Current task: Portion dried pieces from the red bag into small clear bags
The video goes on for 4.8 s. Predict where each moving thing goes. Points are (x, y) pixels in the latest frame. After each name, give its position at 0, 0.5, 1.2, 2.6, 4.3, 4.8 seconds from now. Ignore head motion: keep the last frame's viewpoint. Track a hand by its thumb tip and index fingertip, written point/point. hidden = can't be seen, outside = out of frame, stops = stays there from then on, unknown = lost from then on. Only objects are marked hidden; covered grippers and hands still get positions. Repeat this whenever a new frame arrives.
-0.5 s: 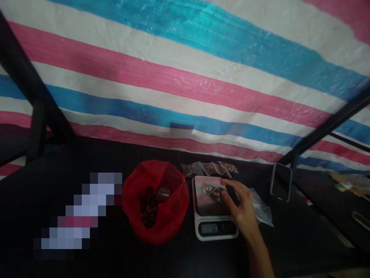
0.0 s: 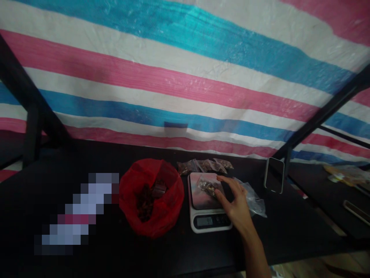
small clear scoop cup: (160, 188) (160, 188) (161, 196) (147, 196) (157, 191) (157, 191)
small clear zip bag: (208, 188) (205, 193) (140, 228) (147, 206) (205, 191) (205, 191)
right hand: (215, 188)/(216, 178) (207, 194)/(206, 183) (160, 195)/(153, 191) (150, 201)/(130, 196) (234, 178)/(230, 176) (220, 179)/(217, 177)

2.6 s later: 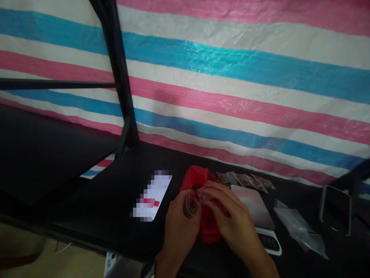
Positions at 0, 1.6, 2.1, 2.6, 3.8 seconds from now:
small clear zip bag: (191, 205) (247, 205) (247, 205) (251, 202) (208, 216)
right hand: (211, 200)/(199, 191) (284, 198)/(276, 195) (267, 196)/(261, 194) (262, 196)/(259, 198) (200, 193)/(200, 187)

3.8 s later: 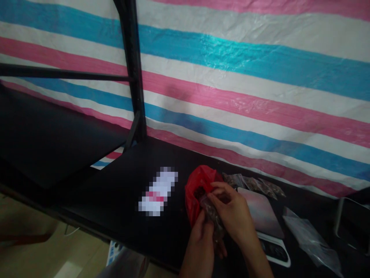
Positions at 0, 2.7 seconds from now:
small clear zip bag: (213, 216) (260, 210)
left hand: (213, 212)/(209, 208) (229, 234)/(224, 210)
right hand: (207, 192)/(207, 186) (276, 199)/(272, 202)

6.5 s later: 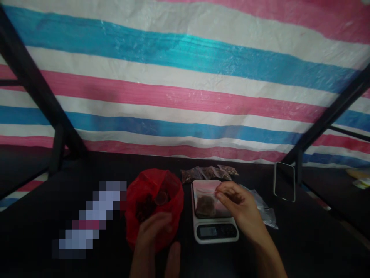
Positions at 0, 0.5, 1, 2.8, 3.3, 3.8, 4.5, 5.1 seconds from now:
small clear zip bag: (208, 201) (175, 217) (174, 222) (225, 173) (231, 178) stops
small clear zip bag: hidden hidden hidden hidden (247, 199) (196, 212) (179, 256) (118, 244)
left hand: (167, 230)/(163, 210) (164, 208)/(170, 209) (161, 210)/(168, 213) unknown
right hand: (214, 193)/(216, 193) (174, 206)/(179, 198) (171, 207)/(178, 194) (227, 167)/(226, 167) (241, 199)/(243, 197) (211, 225)/(209, 218) (190, 248)/(182, 230) (156, 203)/(150, 198)

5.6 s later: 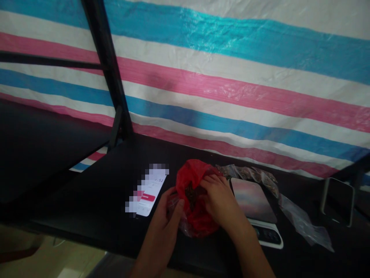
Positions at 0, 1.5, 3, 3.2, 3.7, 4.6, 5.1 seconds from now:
small clear scoop cup: (202, 192) (208, 201) (196, 195) (195, 191) (202, 192) (198, 195) (225, 181)
small clear zip bag: (177, 212) (197, 206) (171, 191) (172, 190) (192, 202) (190, 200) (185, 196)
left hand: (182, 196)/(178, 188) (198, 204)/(197, 187) (185, 183)/(174, 175) (183, 180)/(169, 172) (188, 197)/(197, 184) (192, 200)/(195, 188) (188, 199)/(187, 184)
right hand: (205, 195)/(194, 187) (220, 201)/(199, 190) (198, 200)/(186, 192) (198, 199)/(189, 189) (205, 200)/(187, 189) (202, 197)/(186, 186) (234, 188)/(224, 175)

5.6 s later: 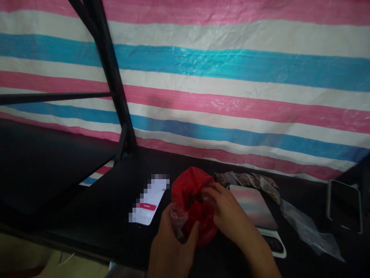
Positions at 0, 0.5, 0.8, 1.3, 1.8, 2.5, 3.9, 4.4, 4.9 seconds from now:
red plastic bag of dried pieces: (195, 205) (207, 201) (208, 210) (211, 209) (208, 213) (204, 211) stops
small clear scoop cup: (207, 197) (194, 232) (214, 207) (211, 210) (207, 211) (203, 204) (206, 192) (207, 208) (215, 207)
small clear zip bag: (179, 220) (170, 216) (174, 213) (183, 208) (175, 203) (171, 200) (175, 208) (177, 218) (172, 211)
left hand: (192, 218)/(175, 203) (185, 207)/(174, 204) (186, 216)/(177, 201) (194, 212)/(186, 197) (195, 211)/(181, 191) (186, 203)/(176, 187) (184, 201)/(181, 199) (187, 226)/(182, 209) (185, 218)/(179, 204)
right hand: (214, 206)/(198, 194) (200, 238)/(185, 224) (219, 216)/(206, 206) (220, 217)/(205, 205) (209, 223)/(194, 207) (203, 212)/(194, 194) (215, 199)/(200, 188) (216, 216)/(197, 206) (225, 214)/(208, 202)

